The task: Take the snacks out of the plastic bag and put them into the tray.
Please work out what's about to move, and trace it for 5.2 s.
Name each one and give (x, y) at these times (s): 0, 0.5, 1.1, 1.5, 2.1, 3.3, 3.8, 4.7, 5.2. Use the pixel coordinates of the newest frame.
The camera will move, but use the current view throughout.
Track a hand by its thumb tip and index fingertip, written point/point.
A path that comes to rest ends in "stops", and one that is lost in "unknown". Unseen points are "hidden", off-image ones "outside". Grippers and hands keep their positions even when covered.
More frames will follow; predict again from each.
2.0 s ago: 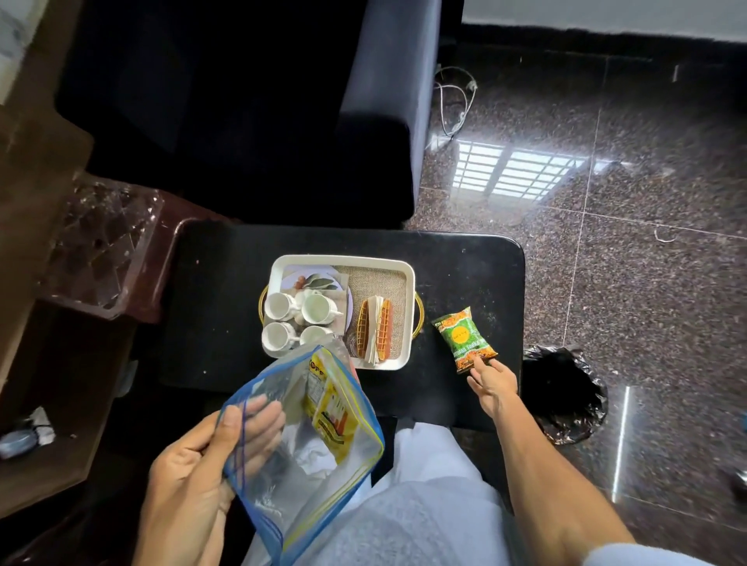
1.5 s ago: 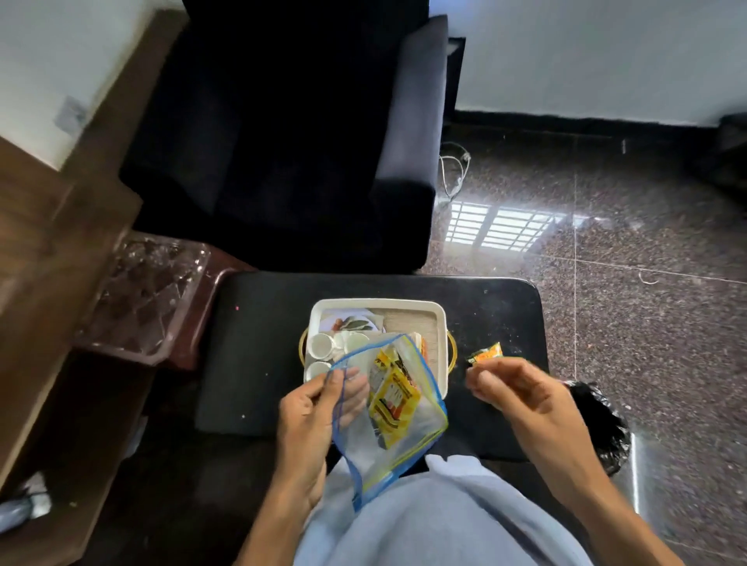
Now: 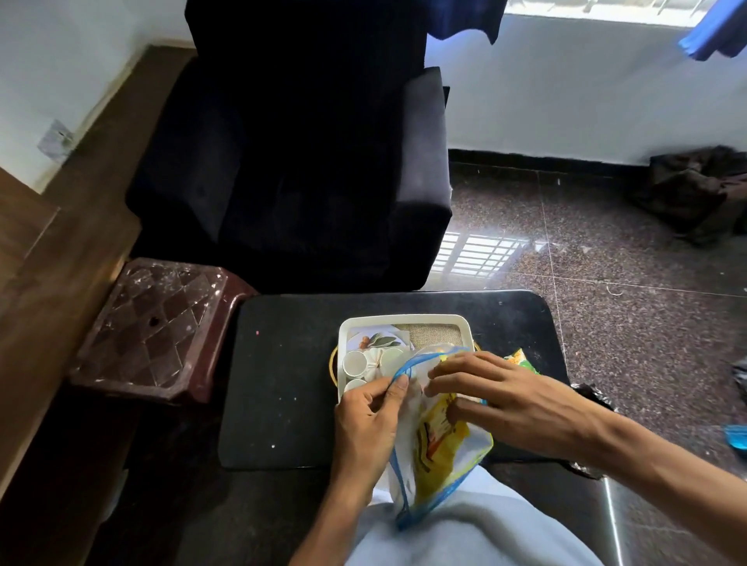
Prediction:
clear zip bag with blue seal: (437, 434) (473, 422) (526, 417) (508, 432) (516, 409) (428, 426) (423, 394) (523, 331) (497, 399)
yellow Zoff soya chunks packet: (438, 441) (546, 300) (525, 323) (512, 338) (520, 352) stops
dark red mixture snack packet: hidden (466, 388) (519, 385) (497, 398) (520, 380) hidden (433, 417) (551, 426) (632, 296)
left hand: (406, 374)/(418, 378) (447, 368)/(454, 385) (488, 402)/(495, 399) (466, 423)/(471, 416) (476, 380)/(475, 378) (402, 363)/(412, 373) (396, 353)/(399, 369) (485, 332)/(485, 343) (469, 378)/(473, 376)
right hand: (447, 408)/(442, 405) (585, 273)/(575, 262) (539, 314)/(538, 314) (532, 343)/(529, 338) (563, 380)/(560, 362) (404, 384)/(391, 382) (444, 385)/(414, 398) (527, 378)/(525, 388) (669, 285)/(653, 274)

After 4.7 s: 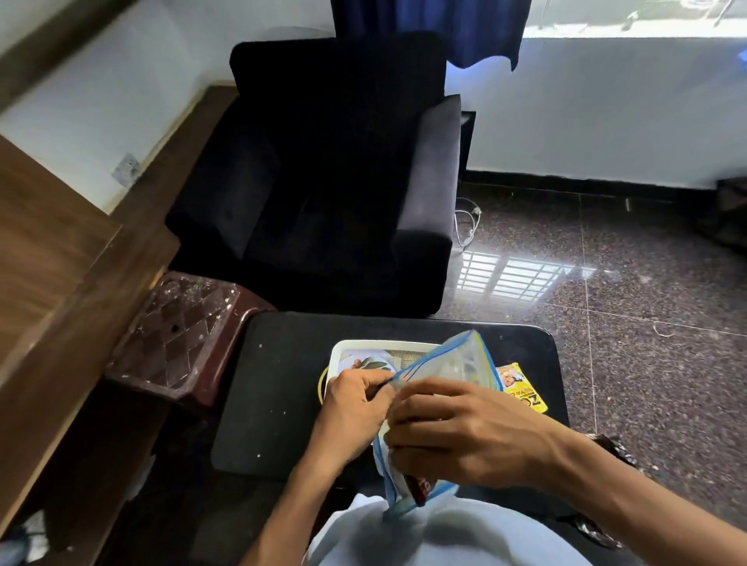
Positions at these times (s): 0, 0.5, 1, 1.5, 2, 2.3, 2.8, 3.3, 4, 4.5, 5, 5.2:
clear zip bag with blue seal: (444, 379) (415, 445) (425, 510) (422, 530) (440, 474) (447, 449) (400, 387) (340, 421) (419, 500) (654, 544) (699, 534) (690, 526)
dark red mixture snack packet: (418, 485) (559, 355) (503, 447) (499, 440) stops
left hand: (403, 376)/(406, 388) (379, 422)/(386, 419) (371, 507)/(377, 497) (370, 537)/(380, 523) (395, 452)/(408, 448) (426, 423)/(433, 430) (312, 401)/(306, 358) (343, 427)/(362, 405) (426, 453)/(429, 448) (615, 537)/(625, 440) (681, 521)/(654, 484) (699, 533)/(649, 484)
right hand: (397, 433)/(404, 442) (601, 347)/(587, 332) (516, 438)/(511, 436) (518, 420)/(517, 419) (528, 412)/(519, 389) (454, 450)/(453, 351) (441, 356)/(472, 329) (348, 426)/(352, 416) (408, 500)/(412, 414) (625, 527)/(613, 458) outside/(669, 485) (674, 544)/(666, 479)

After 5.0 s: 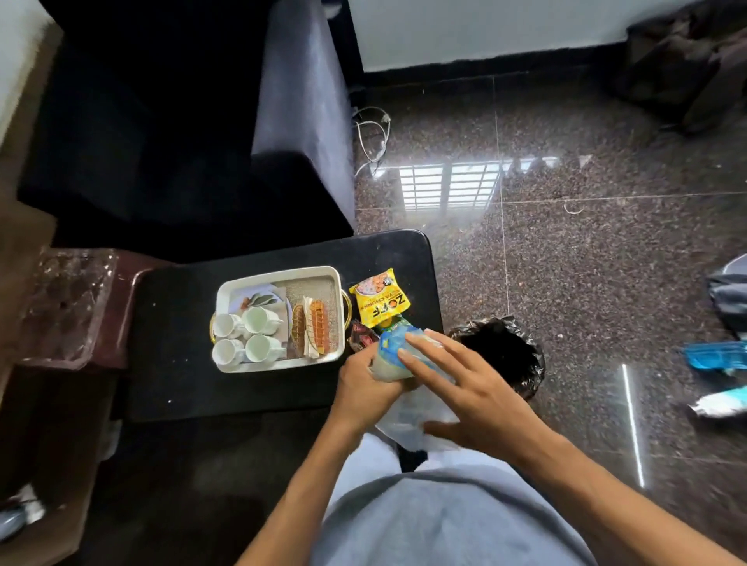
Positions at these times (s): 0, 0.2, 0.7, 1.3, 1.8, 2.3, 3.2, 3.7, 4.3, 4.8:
clear zip bag with blue seal: (406, 385) (428, 383) (491, 373) (493, 363) (488, 342) (475, 338) stops
dark red mixture snack packet: (361, 338) (361, 338) (361, 338) (361, 338) (361, 338) (368, 340) (350, 318) (248, 275) (237, 288) (231, 285)
left hand: (423, 377)/(412, 352) (449, 384)/(436, 353) (490, 357)/(485, 349) (481, 358)/(484, 362) (483, 353)/(486, 348) (360, 350)/(360, 333) (328, 322)/(327, 310) (230, 278)/(225, 275) (220, 289)/(221, 289) (243, 281)/(248, 278)
right hand: (419, 424)/(403, 350) (446, 397)/(435, 345) (501, 387)/(508, 355) (495, 361)/(506, 355) (502, 358)/(501, 351) (391, 335)/(395, 329) (349, 315)/(350, 302) (247, 279)/(254, 270) (233, 289)/(246, 281) (289, 288)/(293, 282)

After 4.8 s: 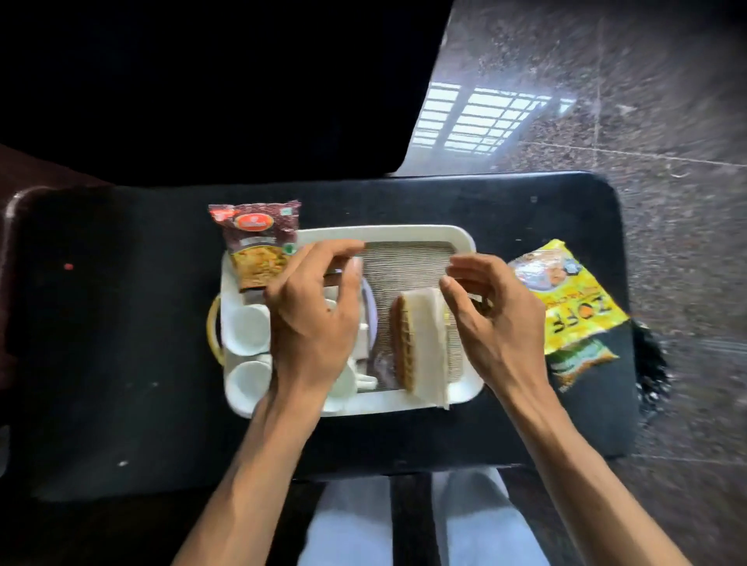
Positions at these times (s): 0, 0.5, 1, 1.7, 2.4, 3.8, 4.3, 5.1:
green snack packet: (580, 361) (580, 361) (580, 361) (580, 361) (580, 361) (561, 338) (578, 317) (455, 228)
yellow Zoff soya chunks packet: (566, 296) (562, 290) (576, 269) (447, 200) (364, 226) (357, 227) stops
left hand: (347, 257)/(355, 247) (580, 325)/(575, 302) (579, 265)/(586, 200) (415, 217)/(412, 206) (337, 248)/(334, 240) (543, 336)/(542, 305) (568, 328)/(576, 271) (437, 244)/(434, 236)
right hand: (444, 278)/(450, 264) (606, 316)/(628, 307) (613, 259)/(605, 252) (482, 251)/(492, 212) (385, 242)/(397, 229) (583, 345)/(588, 317) (588, 341)/(594, 289) (460, 236)/(473, 217)

